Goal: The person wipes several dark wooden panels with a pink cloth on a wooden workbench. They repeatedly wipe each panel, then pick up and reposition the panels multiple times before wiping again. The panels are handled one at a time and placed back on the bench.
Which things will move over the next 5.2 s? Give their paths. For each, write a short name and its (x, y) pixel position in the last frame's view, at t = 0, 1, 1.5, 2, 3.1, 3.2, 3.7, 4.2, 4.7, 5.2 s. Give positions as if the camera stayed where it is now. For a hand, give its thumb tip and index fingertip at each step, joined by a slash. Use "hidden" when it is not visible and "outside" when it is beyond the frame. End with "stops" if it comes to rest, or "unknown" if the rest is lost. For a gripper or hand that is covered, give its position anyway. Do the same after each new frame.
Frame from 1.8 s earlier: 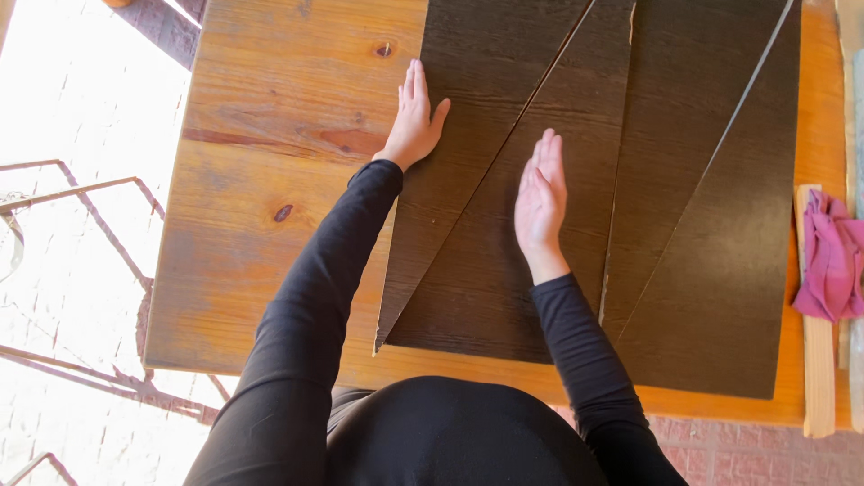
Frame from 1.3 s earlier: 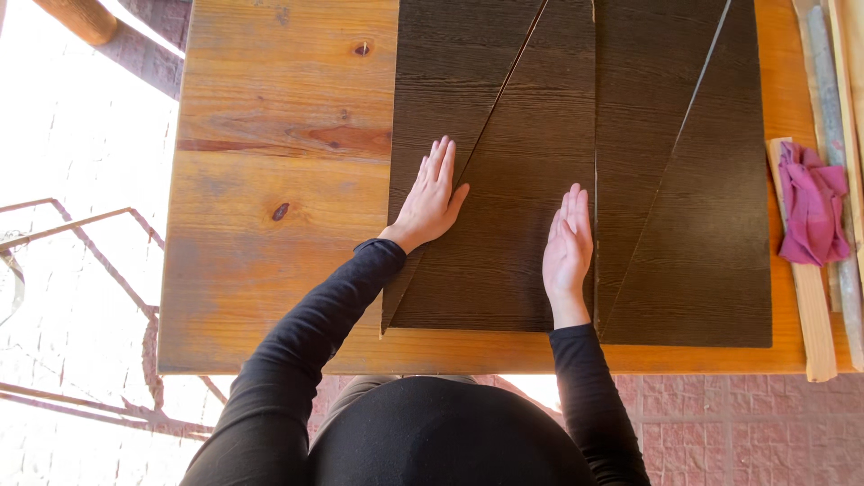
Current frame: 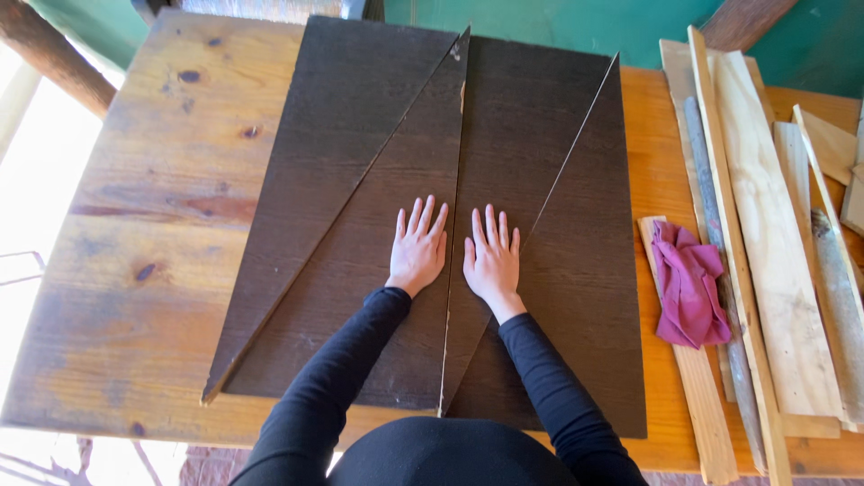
left hand: (444, 234)/(448, 205) (380, 163)/(425, 127) (364, 163)/(413, 121) (345, 164)/(402, 113) (456, 186)/(442, 145) (458, 187)/(444, 144) (458, 184)/(446, 144) (459, 184)/(445, 151) (355, 138)/(429, 97) (358, 176)/(419, 125)
right hand: (467, 240)/(472, 210) (564, 189)/(530, 150) (585, 190)/(550, 144) (594, 189)/(553, 134) (462, 184)/(481, 145) (460, 183)/(480, 143) (462, 183)/(478, 146) (463, 182)/(475, 149) (565, 161)/(554, 128) (589, 197)/(547, 146)

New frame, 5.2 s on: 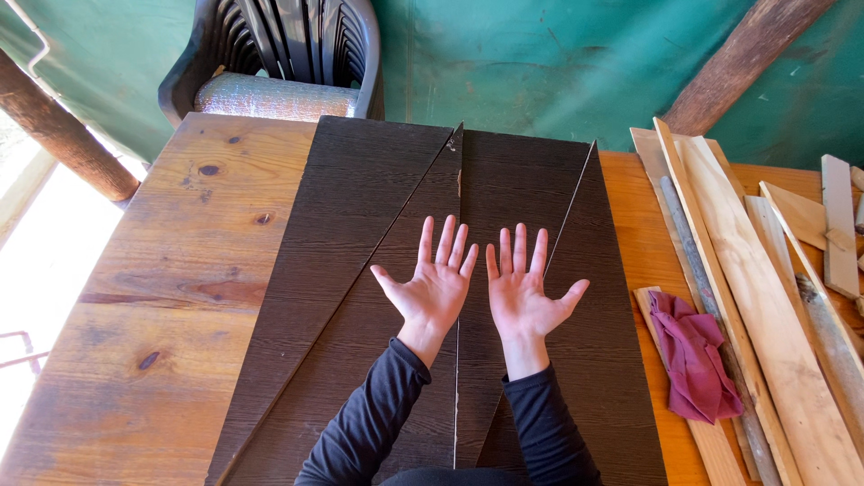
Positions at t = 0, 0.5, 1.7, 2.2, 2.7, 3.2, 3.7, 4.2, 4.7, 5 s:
dark tapered wooden panel: (336, 243) (336, 243) (336, 243) (336, 243) (336, 243) (336, 243) (326, 248) (329, 242) (318, 246) (234, 239)
left hand: (372, 264)/(428, 217) (372, 265)/(427, 217) (447, 301)/(442, 273) (448, 305)/(441, 274) (442, 303)/(433, 274) (257, 323)/(240, 310) (269, 307)/(271, 310) (272, 267)/(287, 289) (261, 274)/(269, 292) (174, 285)/(185, 299)
right hand: (590, 279)/(546, 232) (593, 278)/(550, 231) (458, 310)/(470, 280) (457, 310)/(470, 280) (455, 312)/(471, 281) (348, 345)/(367, 307) (319, 325)/(344, 305) (361, 228)/(384, 247) (352, 215)/(378, 232) (278, 219)/(301, 234)

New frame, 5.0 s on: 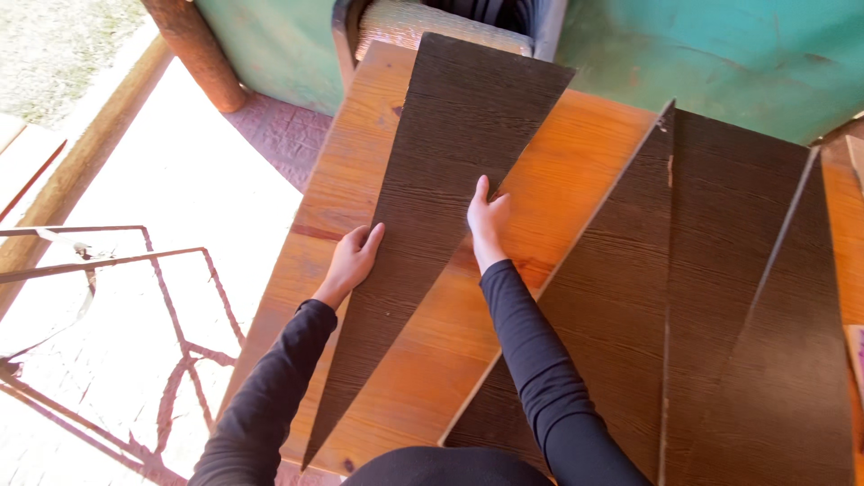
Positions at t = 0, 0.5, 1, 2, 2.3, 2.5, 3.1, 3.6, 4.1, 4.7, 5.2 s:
dark tapered wooden panel: (435, 189) (359, 191) (360, 188) (364, 173) stops
dark triangular panel with chipped tip: (594, 344) (594, 344) (594, 344) (594, 344) (594, 344) (572, 335) (585, 328) (601, 325) (494, 315) (398, 303) (400, 300)
left hand: (381, 228)/(379, 241) (308, 223)/(312, 241) (303, 215)/(302, 238) (354, 212)/(336, 211) (519, 250)/(513, 239) (588, 230)/(558, 206) (607, 217)/(572, 199) (554, 263)/(538, 275) (457, 247)/(447, 264) (372, 245)/(365, 259) (373, 251)/(369, 253)
right hand: (483, 176)/(492, 194) (405, 171)/(433, 189) (407, 174)/(438, 191) (525, 191)/(533, 204) (647, 227)/(667, 227) (654, 238)/(673, 238) (687, 245)/(679, 240) (685, 248)/(700, 226) (590, 219)/(601, 201) (495, 216)/(509, 203) (496, 219)/(509, 207)

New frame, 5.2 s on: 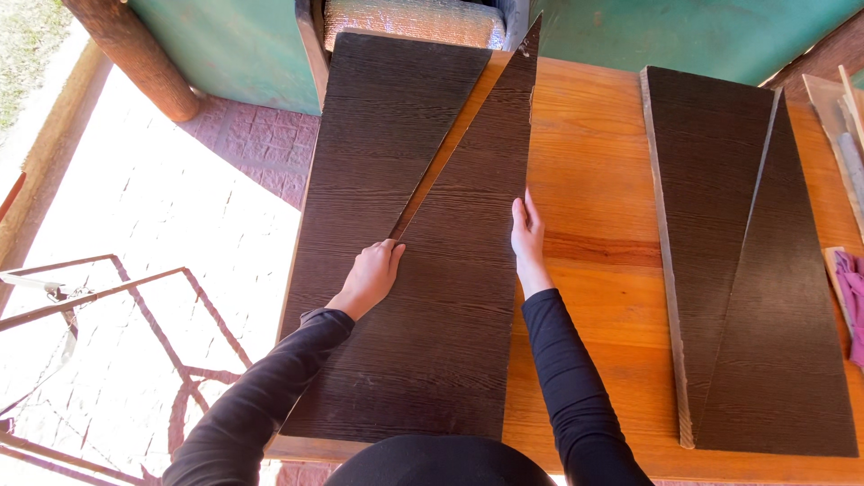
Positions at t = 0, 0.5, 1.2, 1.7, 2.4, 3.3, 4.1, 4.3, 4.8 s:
dark tapered wooden panel: (371, 169) (371, 169) (375, 174) (375, 174) (349, 160) stops
dark tapered wooden panel: (709, 209) (709, 209) (709, 209) (709, 209) (709, 209) (685, 200) stops
left hand: (402, 247)/(395, 250) (352, 193)/(304, 172) (361, 218)/(315, 184) (361, 218)/(316, 184) (458, 210)/(419, 161) (706, 227)/(643, 205) (689, 208)/(642, 207) (687, 206)/(644, 206) (692, 203)/(650, 216)
right hand: (519, 199)/(528, 185) (514, 200)/(524, 186) (466, 211)/(509, 195) (485, 207)/(509, 196) (581, 226)/(623, 212) (719, 239)/(731, 227) (729, 322)/(716, 275) (771, 414)/(706, 358) (786, 391)/(733, 337)

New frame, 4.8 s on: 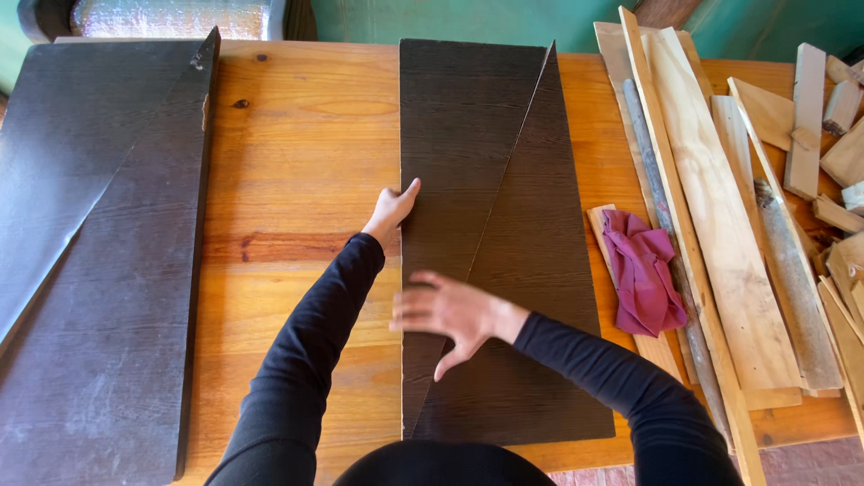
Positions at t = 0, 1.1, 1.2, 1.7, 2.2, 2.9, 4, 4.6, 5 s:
dark tapered wooden panel: (455, 173) (366, 166) (301, 175) (35, 236) outside outside (97, 152) stops
dark triangular wooden panel: (537, 297) (537, 297) (537, 297) (537, 297) (537, 297) (537, 297) (537, 297) (534, 314) (531, 314)
left hand: (423, 181)/(407, 199) (308, 184)/(303, 202) (244, 199)/(240, 217) outside/(2, 261) outside outside (411, 222)/(393, 226) (513, 246)/(477, 237) (507, 244)/(472, 241)
right hand: (435, 384)/(398, 328) (420, 162)/(423, 174) (371, 170)/(382, 180) (102, 206)/(137, 216) (42, 201)/(88, 212) (30, 209)/(109, 213) (468, 222)/(476, 243) (569, 261)/(592, 259) (586, 261)/(597, 264)

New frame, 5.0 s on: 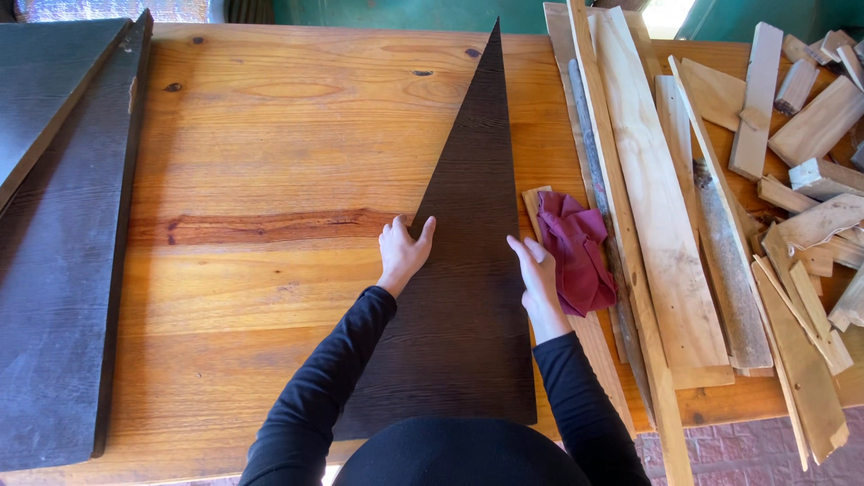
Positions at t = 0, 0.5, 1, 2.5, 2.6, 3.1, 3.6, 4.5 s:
dark tapered wooden panel: (27, 108) (27, 108) (27, 108) (27, 108) (27, 108) (27, 108) outside outside
dark triangular wooden panel: (459, 290) (460, 296) (421, 288) (34, 338) (23, 338) outside outside outside
left hand: (436, 220)/(405, 219) (420, 222)/(417, 231) (390, 207)/(386, 212) (19, 264)/(30, 253) (12, 266)/(24, 252) outside outside outside
right hand: (507, 235)/(526, 240) (518, 243)/(521, 243) (491, 241)/(502, 229) (108, 283)/(145, 270) (106, 282)/(143, 269) (81, 276)/(125, 266) (102, 278)/(132, 265) (89, 277)/(135, 263)

